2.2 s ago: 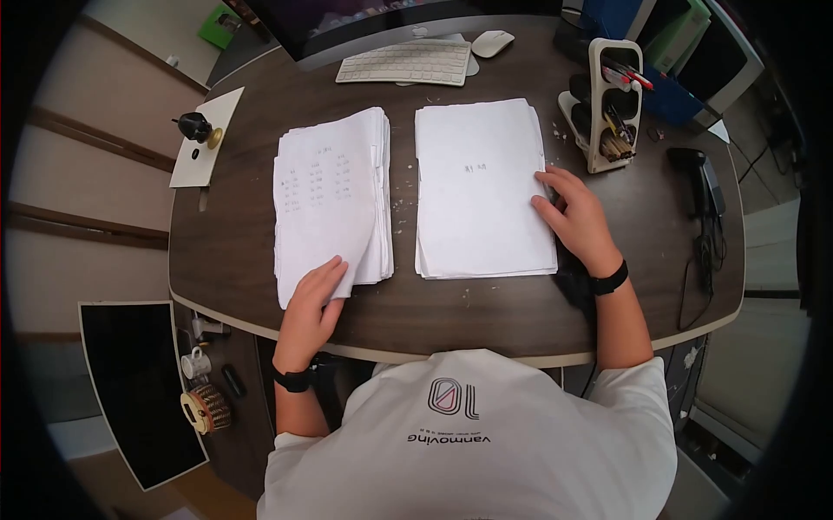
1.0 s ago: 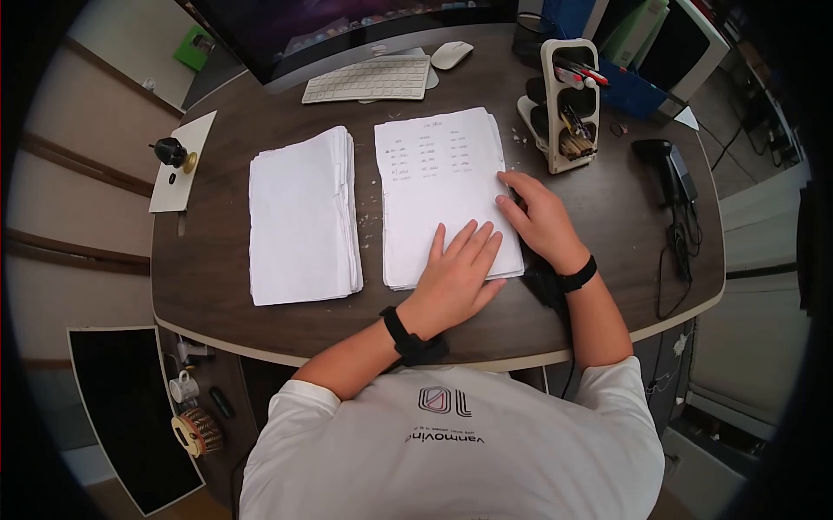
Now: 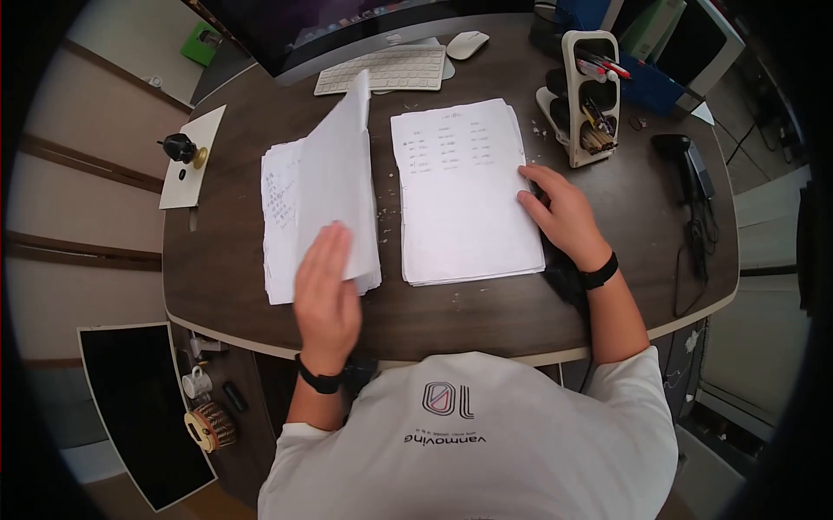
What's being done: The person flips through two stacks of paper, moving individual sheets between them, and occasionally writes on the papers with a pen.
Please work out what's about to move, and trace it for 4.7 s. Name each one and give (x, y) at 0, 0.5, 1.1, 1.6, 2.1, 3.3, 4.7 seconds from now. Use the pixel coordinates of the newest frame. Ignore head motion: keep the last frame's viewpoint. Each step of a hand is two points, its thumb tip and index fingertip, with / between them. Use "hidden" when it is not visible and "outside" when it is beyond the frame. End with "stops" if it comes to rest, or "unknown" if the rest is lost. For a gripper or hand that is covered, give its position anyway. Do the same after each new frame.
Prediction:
blank white paper sheet: (338, 188) (467, 188) (462, 189) (462, 189) (462, 189) hidden hidden
paper sheet with blue and red notes: (284, 212) (284, 212) (284, 212) (306, 212) (397, 177) (465, 192) hidden
paper sheet with small pencil sketch: hidden hidden hidden hidden (308, 212) (308, 212) (466, 185)
left hand: (342, 271)/(345, 229) (493, 269)/(506, 232) (457, 291)/(464, 249) (320, 302)/(322, 270) (411, 264)/(429, 232) (346, 289)/(344, 238) (484, 270)/(499, 245)

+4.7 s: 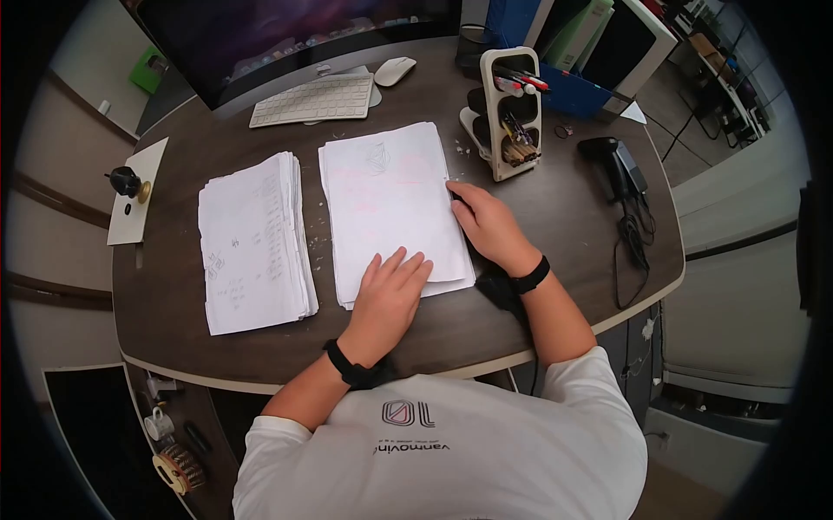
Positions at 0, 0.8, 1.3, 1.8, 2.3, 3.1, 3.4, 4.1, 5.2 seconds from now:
paper sheet with calculations and scribbles: (249, 244) (245, 253) (217, 241) (391, 202) (391, 212) (391, 213) (391, 213) (391, 213) hidden
paper sheet with scattered black, red and blue marks: hidden hidden (236, 255) (236, 255) (236, 255) (242, 247) (238, 250) (258, 250) (387, 214)
left hand: (415, 288)/(427, 263) (267, 319)/(229, 287) (243, 302)/(230, 278) (394, 272)/(387, 240) (414, 281)/(384, 243) (269, 308)/(237, 276) (273, 309)/(236, 279) (260, 322)/(260, 274) (373, 304)/(373, 263)

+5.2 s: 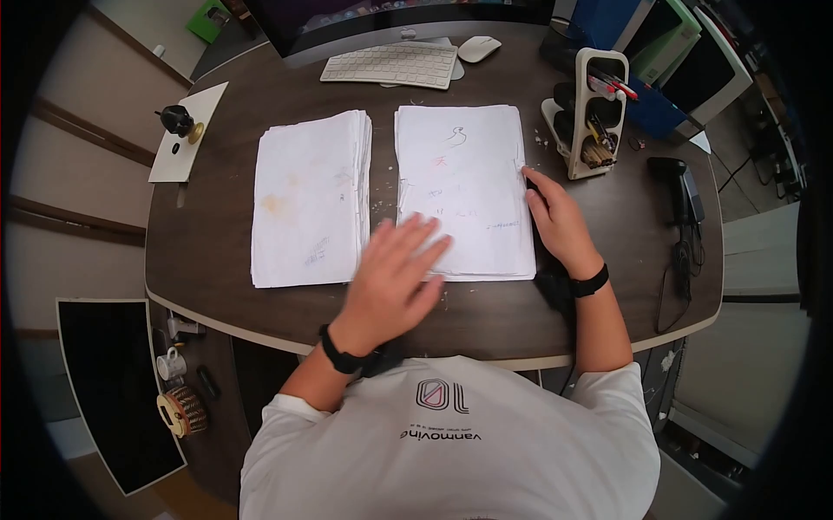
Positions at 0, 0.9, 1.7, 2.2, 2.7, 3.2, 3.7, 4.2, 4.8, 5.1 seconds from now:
paper sheet with yellow stain: (305, 200) (302, 199) (454, 178) (461, 188) (461, 190) (461, 190) (461, 190) hidden hidden hidden
paper sheet with a few handwritten lines: hidden (308, 203) (308, 203) (308, 203) (308, 203) (302, 196) (419, 164) (462, 187) stops
left hand: (435, 280)/(446, 238) (288, 276)/(286, 268) (465, 266)/(490, 238) (472, 268)/(495, 241) (372, 280)/(362, 225) (306, 282)/(308, 255) (414, 269)/(444, 239) (463, 272)/(483, 247) (470, 278)/(477, 246) (444, 291)/(453, 250)

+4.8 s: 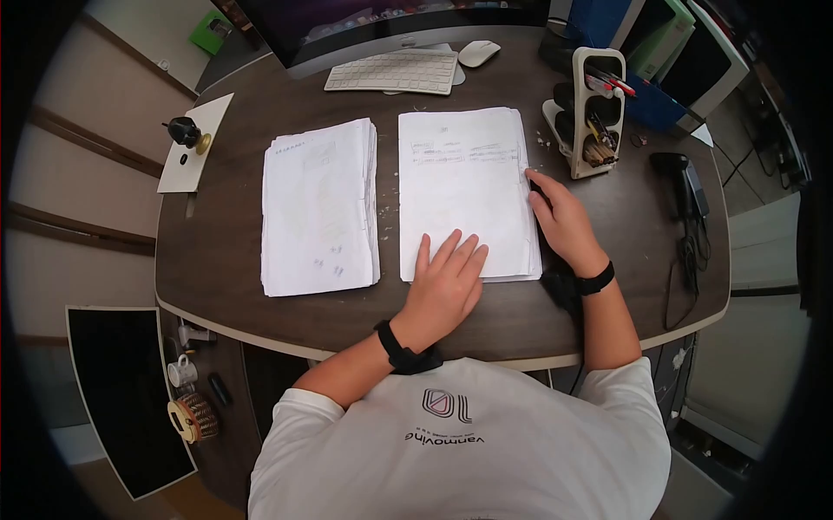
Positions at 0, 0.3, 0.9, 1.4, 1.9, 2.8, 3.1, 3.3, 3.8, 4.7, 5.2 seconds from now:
paper sheet with faint drawing and blue labels: (316, 208) (316, 208) (306, 208) (312, 204) (313, 207) (465, 192) (464, 191) (465, 192) (466, 194) (466, 194) hidden
blank white paper sheet: hidden hidden hidden (318, 208) (318, 208) (318, 208) (318, 208) (318, 208) (312, 208) (330, 179) (462, 191)
left hand: (477, 280)/(483, 248) (451, 292)/(459, 252) (309, 297)/(306, 262) (293, 280)/(294, 274) (308, 290)/(321, 252) (471, 274)/(486, 230) (482, 276)/(488, 228) (489, 280)/(489, 228) (338, 302)/(322, 252) (324, 264)/(331, 223) (472, 272)/(495, 246)

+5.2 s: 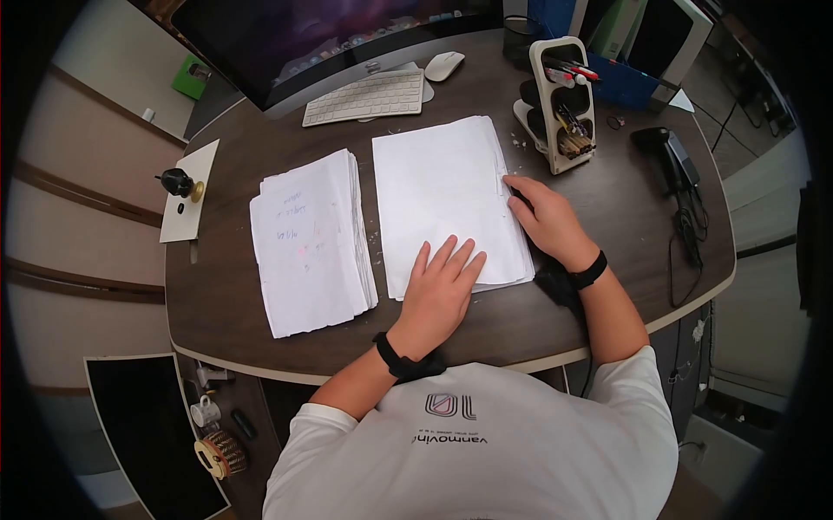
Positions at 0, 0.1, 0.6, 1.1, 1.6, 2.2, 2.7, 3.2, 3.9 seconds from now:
paper sheet with blue words and pink mark: (306, 247) (306, 247) (306, 247) (298, 245) (299, 237) (288, 223) (440, 209) (441, 206) (446, 207)
left hand: (464, 283)/(482, 254) (465, 283)/(481, 254) (432, 299)/(438, 262) (322, 330)/(309, 287) (310, 307)/(307, 299) (291, 299)/(280, 257) (458, 286)/(472, 245) (448, 272)/(458, 231) (385, 294)/(346, 248)

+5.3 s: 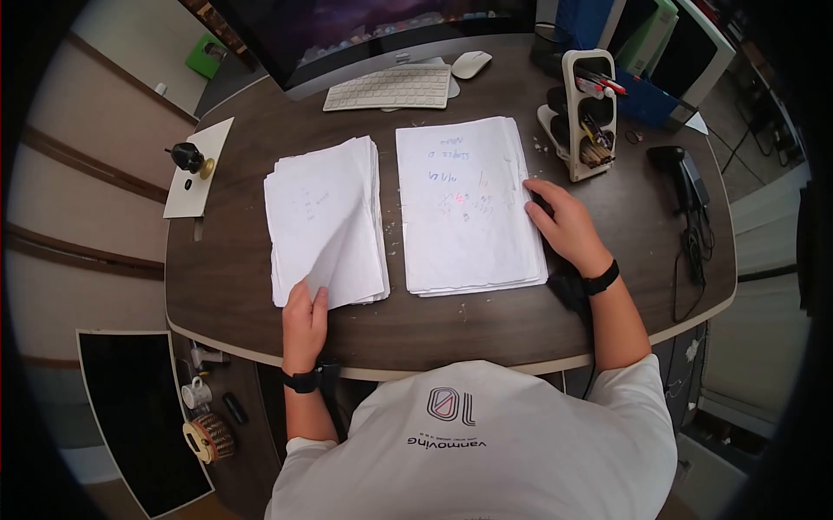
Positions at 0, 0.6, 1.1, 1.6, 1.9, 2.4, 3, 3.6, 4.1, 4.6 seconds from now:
paper sheet with small faint blue writing: (315, 221) (458, 194) (469, 201) (473, 204) (470, 203) (470, 203) (470, 203) hidden hidden hidden
paper sheet with number columns along one edge: (355, 260) (355, 260) (355, 260) (355, 260) (355, 260) (315, 235) (295, 216) (463, 183) (468, 201) (463, 206)
left hand: (326, 296)/(324, 275) (459, 274)/(483, 239) (475, 262)/(455, 205) (461, 236)/(421, 193) (435, 260)/(416, 209) (332, 310)/(320, 278) (289, 281)/(284, 280) (476, 277)/(496, 250) (478, 286)/(494, 260) (458, 291)/(467, 265)

